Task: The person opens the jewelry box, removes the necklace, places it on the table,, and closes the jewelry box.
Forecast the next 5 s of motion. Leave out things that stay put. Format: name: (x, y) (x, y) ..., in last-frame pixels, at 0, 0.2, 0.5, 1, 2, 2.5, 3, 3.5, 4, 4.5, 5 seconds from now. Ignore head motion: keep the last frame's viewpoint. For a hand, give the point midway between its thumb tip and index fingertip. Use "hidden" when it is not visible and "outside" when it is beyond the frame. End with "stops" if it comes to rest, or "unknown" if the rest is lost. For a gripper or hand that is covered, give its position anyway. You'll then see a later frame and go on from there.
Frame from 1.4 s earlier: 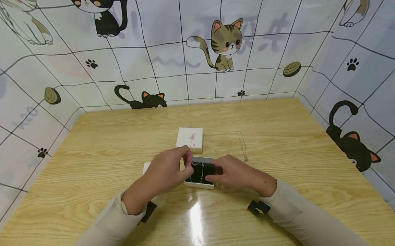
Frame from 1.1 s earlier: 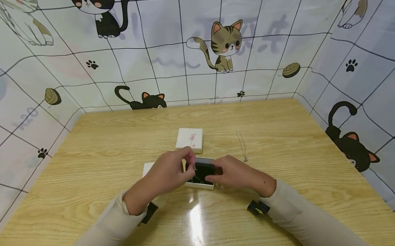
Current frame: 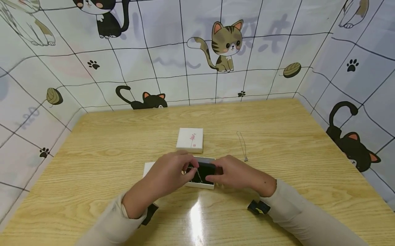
silver chain necklace: (199, 176) (200, 175) (201, 175) (205, 175) (218, 165) (233, 162) (229, 149) (228, 147) (227, 146) (224, 145) (224, 145)
left hand: (197, 171) (199, 171) (203, 169) (204, 167) (222, 151) (236, 150) (230, 138) (223, 130) (222, 127) (211, 138) (205, 161)
right hand: (209, 180) (210, 178) (209, 169) (210, 168) (240, 164) (249, 160) (247, 160) (246, 162) (244, 163) (228, 161) (211, 167)

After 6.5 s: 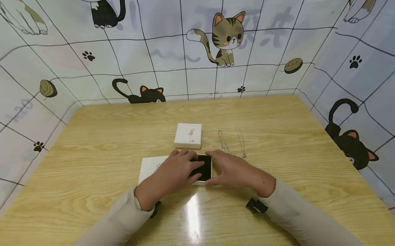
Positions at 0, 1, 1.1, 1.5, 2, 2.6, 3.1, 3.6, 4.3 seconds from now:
white jewelry box base with black lining: (199, 169) (197, 170) (197, 170) (197, 171) (202, 172) (200, 184) (200, 184) (201, 184) (178, 187)
white box lid with pink flower print: (152, 169) (158, 171) (158, 172) (160, 173) (189, 168) (203, 169) (201, 168) (203, 170) (176, 174)
left hand: (204, 171) (169, 171) (167, 173) (168, 173) (196, 168) (210, 170) (208, 168) (211, 173) (184, 174)

